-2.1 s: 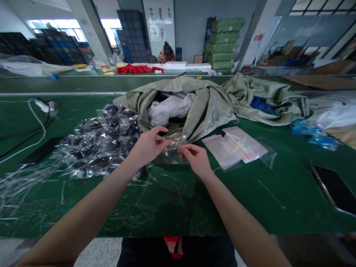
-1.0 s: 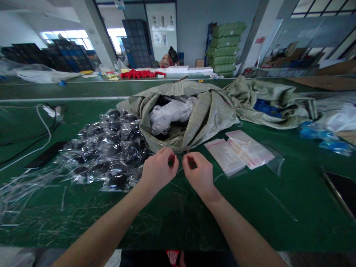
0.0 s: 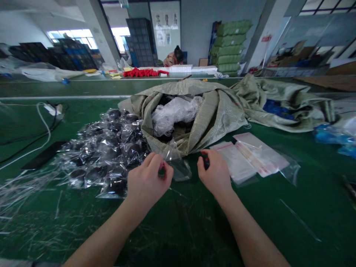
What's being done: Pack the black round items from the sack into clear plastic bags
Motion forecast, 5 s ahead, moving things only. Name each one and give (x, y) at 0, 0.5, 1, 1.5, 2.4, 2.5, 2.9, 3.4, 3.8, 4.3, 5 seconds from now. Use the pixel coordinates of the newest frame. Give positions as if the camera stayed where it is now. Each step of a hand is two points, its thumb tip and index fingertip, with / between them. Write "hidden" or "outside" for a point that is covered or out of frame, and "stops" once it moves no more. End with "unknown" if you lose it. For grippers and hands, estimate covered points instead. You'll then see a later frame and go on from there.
clear plastic bag: (176, 162) (174, 158) (180, 166) (176, 160) (176, 158) (175, 159) (170, 156) (173, 153) (174, 155) (176, 154) (176, 153)
black round item: (205, 160) (197, 153) (189, 162) (185, 160) stops
left hand: (163, 164)/(160, 172) (167, 162)/(163, 165) (176, 164)/(173, 170) (178, 164)/(175, 171) (180, 166)/(177, 171) (179, 167)/(176, 171) (180, 167)/(178, 171) (181, 166)/(177, 171) (184, 166)/(180, 171) (189, 165)/(186, 170) (182, 163)/(180, 168)
right hand: (202, 160)/(200, 155) (197, 159)/(197, 152) (188, 167)/(193, 157) (185, 168)/(187, 155) (184, 167)/(187, 158) (184, 168)/(188, 159) (185, 168)/(187, 160) (184, 167)/(188, 156) (189, 161)/(191, 155) (193, 160)/(193, 157) (185, 164)/(186, 160)

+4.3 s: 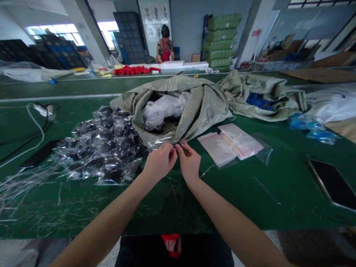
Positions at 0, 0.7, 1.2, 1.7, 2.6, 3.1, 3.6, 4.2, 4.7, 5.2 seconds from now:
clear plastic bag: (163, 142) (163, 141) (168, 145) (163, 135) (159, 136) (162, 140) (161, 140) (159, 147) (162, 155) (161, 155)
black round item: (174, 147) (172, 147) (168, 149) (164, 139) (160, 141) (162, 146) (162, 149) (160, 155) (163, 160) (162, 160)
left hand: (174, 150)/(172, 155) (168, 150)/(167, 154) (162, 144)/(163, 149) (154, 134)/(155, 141) (150, 134)/(152, 140) (154, 138)/(156, 144) (153, 141)/(156, 146) (157, 151)/(152, 155) (154, 146)/(155, 154) (153, 147)/(153, 156)
right hand: (177, 146)/(178, 145) (171, 150)/(172, 147) (174, 144)/(180, 140) (172, 127)/(168, 118) (168, 127)/(164, 119) (168, 131)/(165, 123) (169, 134)/(165, 127) (167, 142)/(162, 136) (166, 150)/(171, 154) (165, 145)/(171, 149)

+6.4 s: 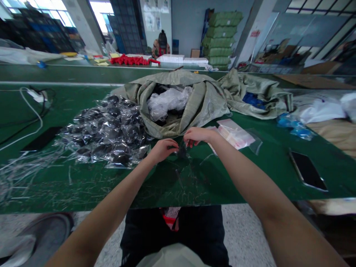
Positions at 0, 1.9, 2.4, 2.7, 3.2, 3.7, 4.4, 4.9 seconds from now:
left hand: (179, 149)/(179, 150) (171, 139)/(170, 142) (175, 138)/(174, 141) (174, 137)/(170, 140) (169, 137)/(167, 139) (188, 137)/(188, 135) (188, 136)/(187, 136) (185, 135)/(186, 136)
right hand: (183, 142)/(186, 145) (186, 145)/(188, 147) (189, 146)/(190, 146) (188, 139)/(188, 138) (187, 135)/(187, 136) stops

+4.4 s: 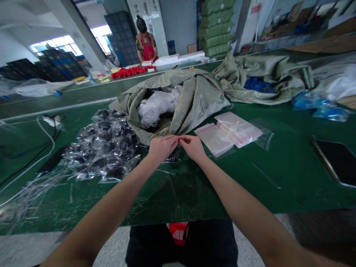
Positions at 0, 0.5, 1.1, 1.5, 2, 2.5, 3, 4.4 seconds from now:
left hand: (177, 140)/(177, 140) (174, 140)/(176, 140) (135, 128)/(131, 135) (164, 147)/(164, 146) (160, 149)/(160, 149) (156, 147)/(155, 150) (156, 139)/(156, 147) (161, 154)/(163, 158)
right hand: (179, 141)/(176, 140) (178, 142)/(175, 141) (180, 139)/(179, 138) (178, 138)/(179, 138) (177, 148)/(177, 147) (179, 147)/(177, 147) (179, 148)/(177, 148) (176, 149)/(177, 149)

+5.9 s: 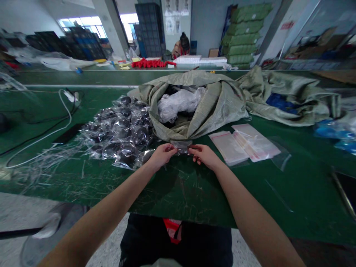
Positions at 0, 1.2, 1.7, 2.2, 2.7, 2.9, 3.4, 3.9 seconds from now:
clear plastic bag: (182, 147) (141, 108) hidden hidden hidden hidden hidden hidden
black round item: (182, 149) (141, 110) hidden hidden hidden hidden hidden hidden
clear plastic bag: hidden (225, 143) (230, 144) (199, 142) (198, 142) (200, 145) (200, 145) (146, 118)
left hand: (180, 150)/(176, 151) (147, 109)/(146, 106) (185, 149)/(173, 156) (193, 134)/(192, 136) (195, 135)/(193, 140) (196, 142)/(193, 146) (198, 153)/(197, 146) (149, 116)/(148, 119)
right hand: (188, 150)/(188, 148) (224, 144)/(223, 146) (233, 130)/(233, 132) (208, 133)/(207, 136) (205, 135)/(206, 141) (207, 133)/(207, 141) (206, 134)/(206, 142) (201, 132)/(199, 136)

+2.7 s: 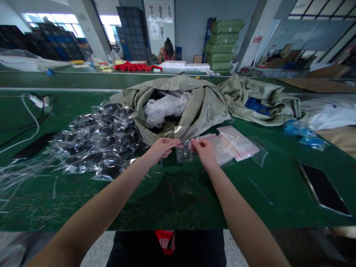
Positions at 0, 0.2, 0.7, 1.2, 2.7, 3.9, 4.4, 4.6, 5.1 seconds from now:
clear plastic bag: (185, 146) (187, 149) (187, 149) (130, 125) (153, 133) (164, 133) (161, 134) stops
black round item: hidden hidden hidden hidden (178, 126) (174, 124) (168, 122) (167, 124) (166, 130)
left hand: (181, 140)/(181, 145) (183, 147)/(181, 151) (186, 158)/(185, 150) (133, 123)/(132, 126) (147, 135)/(144, 138) (164, 128)/(162, 135) (162, 130)/(161, 135) (162, 130)/(160, 136) (160, 127)/(158, 135)
right hand: (192, 139)/(193, 144) (193, 138)/(194, 145) (193, 138)/(193, 146) (188, 137)/(186, 140) (173, 131)/(178, 114) (169, 129)/(177, 117) (166, 126)/(170, 115) (166, 129)/(169, 117) (167, 138)/(167, 125)

